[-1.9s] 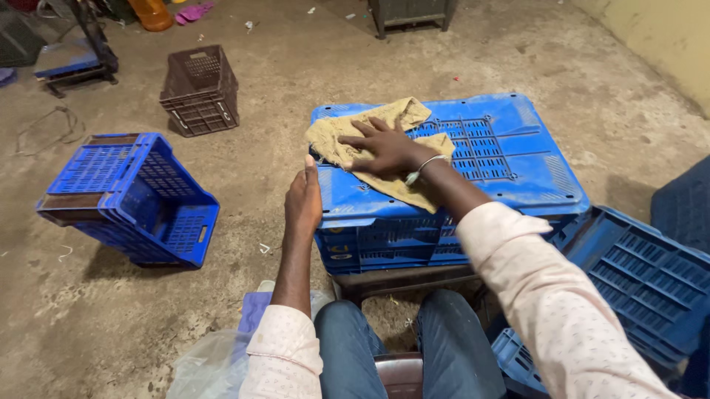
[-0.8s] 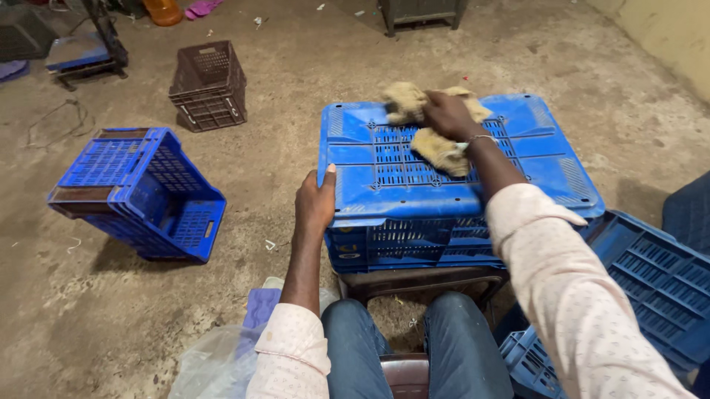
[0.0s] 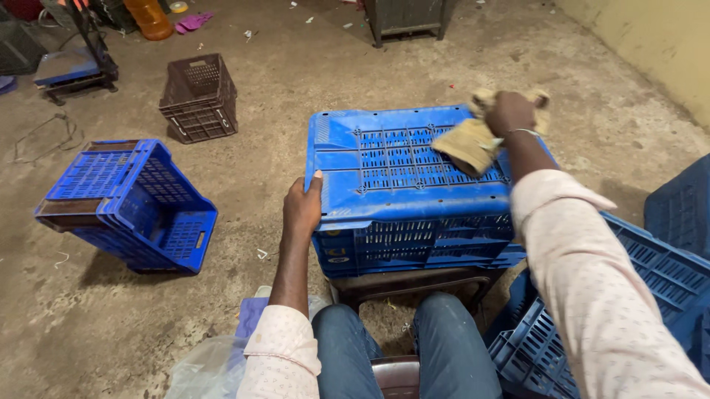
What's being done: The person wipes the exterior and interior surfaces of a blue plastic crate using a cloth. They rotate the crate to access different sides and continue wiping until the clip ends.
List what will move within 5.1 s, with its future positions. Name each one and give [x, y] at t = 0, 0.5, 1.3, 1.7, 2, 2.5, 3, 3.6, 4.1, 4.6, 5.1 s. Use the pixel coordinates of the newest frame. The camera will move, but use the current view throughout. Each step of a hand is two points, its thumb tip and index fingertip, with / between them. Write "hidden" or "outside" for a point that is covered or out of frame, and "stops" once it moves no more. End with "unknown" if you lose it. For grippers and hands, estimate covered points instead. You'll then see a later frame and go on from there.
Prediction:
beige wiping cloth: [486, 131] [499, 165] [495, 162] [495, 162] [496, 163] [432, 177] [379, 215] [476, 202] [365, 222] [513, 198] [426, 222]
right hand: [490, 108]/[493, 104] [515, 163]/[512, 154] [501, 151]/[506, 138] [501, 151]/[507, 138] [503, 153]/[507, 140] [429, 160]/[426, 152] [382, 217]/[376, 188] [461, 203]/[465, 183] [347, 219]/[341, 192] [500, 189]/[512, 181] [417, 199]/[427, 187]

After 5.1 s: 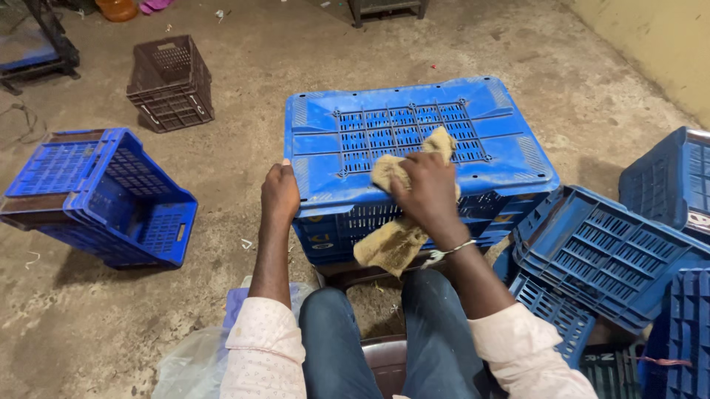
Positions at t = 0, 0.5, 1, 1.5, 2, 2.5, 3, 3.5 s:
beige wiping cloth: [402, 202] [508, 165] [500, 161] [503, 148] [496, 138] [499, 137] [455, 169] [398, 182]
left hand: [285, 162]/[290, 172] [314, 159]/[302, 166] [319, 163]/[307, 162] [317, 165]/[311, 164] [310, 164]/[279, 166] [311, 162]/[286, 165] stops
right hand: [392, 179]/[401, 167] [496, 141]/[504, 135] [489, 129]/[500, 122] [486, 132]/[498, 121] [466, 122]/[482, 114] [474, 140]/[490, 113] [420, 158]/[418, 139] [416, 184]/[412, 181]

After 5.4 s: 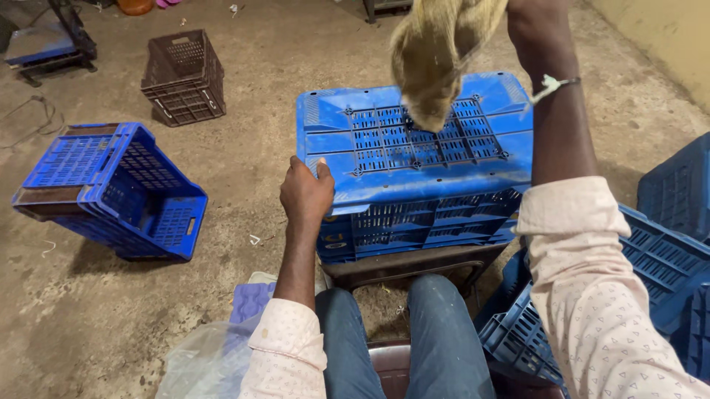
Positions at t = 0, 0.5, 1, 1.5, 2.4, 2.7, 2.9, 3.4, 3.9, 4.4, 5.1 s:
blue plastic crate with yellow letters: [422, 168] [424, 170] [427, 166] [429, 164] [426, 167] [425, 169] [429, 167] [425, 169] [436, 181] [432, 164] [438, 172]
beige wiping cloth: [435, 53] [429, 113] [341, 112] [373, 108] [524, 140] [469, 148] [360, 172] [425, 174] [360, 189] [348, 168] [332, 113]
left hand: [323, 162]/[300, 165] [323, 162]/[301, 165] [322, 159]/[299, 162] [322, 161]/[298, 161] [325, 158]/[303, 162] [325, 162]/[300, 164] [323, 159]/[300, 161] [318, 161]/[300, 162] [339, 178]/[321, 146] [377, 162]/[371, 135] [352, 96]/[343, 68]
right hand: [491, 3]/outside [405, 125]/[418, 88] [327, 104]/[329, 93] [370, 97]/[370, 81] [528, 139]/[541, 120] [465, 159]/[480, 137] [355, 200]/[357, 166] [421, 188]/[432, 158] [384, 149]/[369, 134] [467, 145]/[490, 127] [470, 148]/[494, 128]

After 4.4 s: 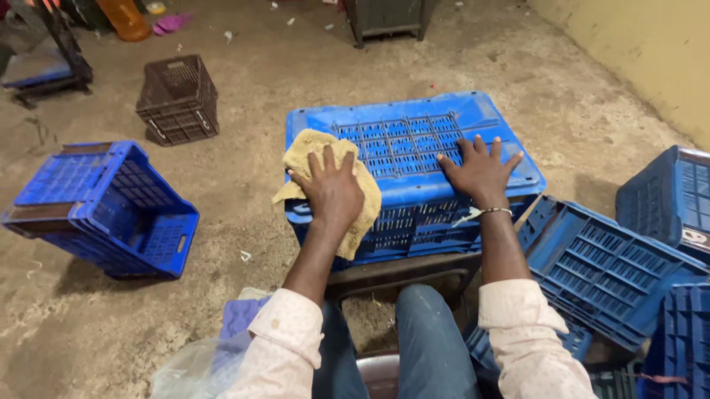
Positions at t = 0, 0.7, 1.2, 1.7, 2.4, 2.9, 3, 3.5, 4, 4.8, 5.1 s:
beige wiping cloth: [327, 183] [313, 132] [326, 187] [311, 192] [326, 198] [383, 190] [423, 189] [426, 192] [465, 175] [436, 162] [421, 142]
left hand: [354, 176]/[348, 151] [331, 116]/[322, 90] [338, 196]/[353, 169] [318, 212]/[332, 192] [315, 209]/[336, 187] [404, 203]/[420, 170] [452, 199]/[463, 165] [342, 173]/[331, 155] [349, 182]/[330, 164] [340, 185]/[327, 164] [339, 185]/[325, 164]
right hand: [439, 160]/[461, 143] [442, 162]/[464, 143] [441, 162]/[463, 144] [443, 162]/[464, 146] [446, 163]/[466, 146] [446, 165]/[466, 148] [452, 164]/[466, 143] [427, 162]/[442, 136] [450, 164]/[455, 148] [434, 158]/[430, 139] [405, 131]/[404, 115]

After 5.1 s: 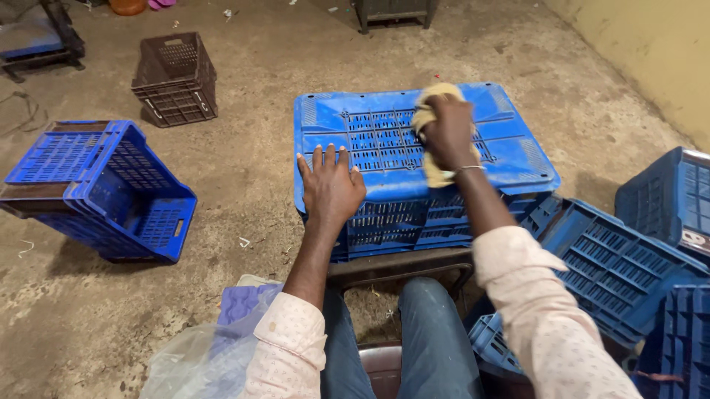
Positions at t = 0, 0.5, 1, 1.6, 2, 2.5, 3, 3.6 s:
blue plastic crate with yellow letters: [419, 172] [419, 170] [418, 170] [424, 167] [417, 171] [416, 169] [427, 177] [422, 193]
beige wiping cloth: [439, 131] [410, 125] [459, 118] [340, 106] [476, 90] [526, 171] [570, 232] [557, 220]
left hand: [354, 172]/[341, 149] [354, 170]/[341, 148] [353, 169]/[340, 147] [354, 171]/[339, 146] [352, 169]/[339, 147] [354, 168]/[342, 147] [283, 213]/[276, 205] [312, 230]/[287, 202]
right hand: [424, 119]/[423, 102] [405, 124]/[401, 109] [439, 117]/[435, 104] [315, 122]/[309, 96] [466, 100]/[469, 79] [546, 177]/[547, 173] [599, 207]/[577, 202] [585, 188]/[575, 183]

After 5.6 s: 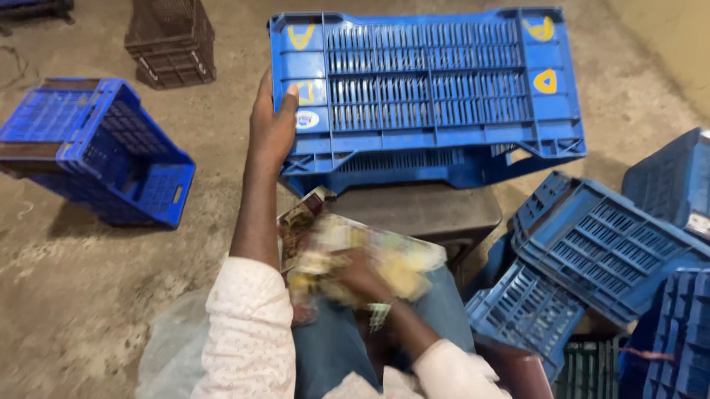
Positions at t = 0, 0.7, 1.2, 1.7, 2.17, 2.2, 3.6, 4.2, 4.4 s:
blue plastic crate with yellow letters: [424, 100] [423, 96] [393, 97] [419, 84] [427, 78] [425, 77] [420, 90] stops
beige wiping cloth: [388, 272] [564, 254] [501, 110] [253, 17] [267, 32] [263, 28] [320, 124] [375, 126] [447, 105]
newspaper sheet: [338, 249] [282, 230] stops
left hand: [290, 88]/[277, 63] [290, 81]/[279, 55] [274, 79]/[271, 56] [268, 83]/[269, 62] [276, 74]/[280, 63] [275, 74]/[279, 63] [273, 70]/[278, 53] [277, 83]/[279, 62] [278, 84]/[279, 64]
right hand: [330, 288]/[328, 274] [544, 246]/[560, 250] [562, 100]/[528, 75] [268, 5]/outside [293, 81]/[279, 35] [291, 74]/[278, 27] [342, 163]/[317, 130] [378, 134]/[378, 118] [465, 114]/[461, 101]

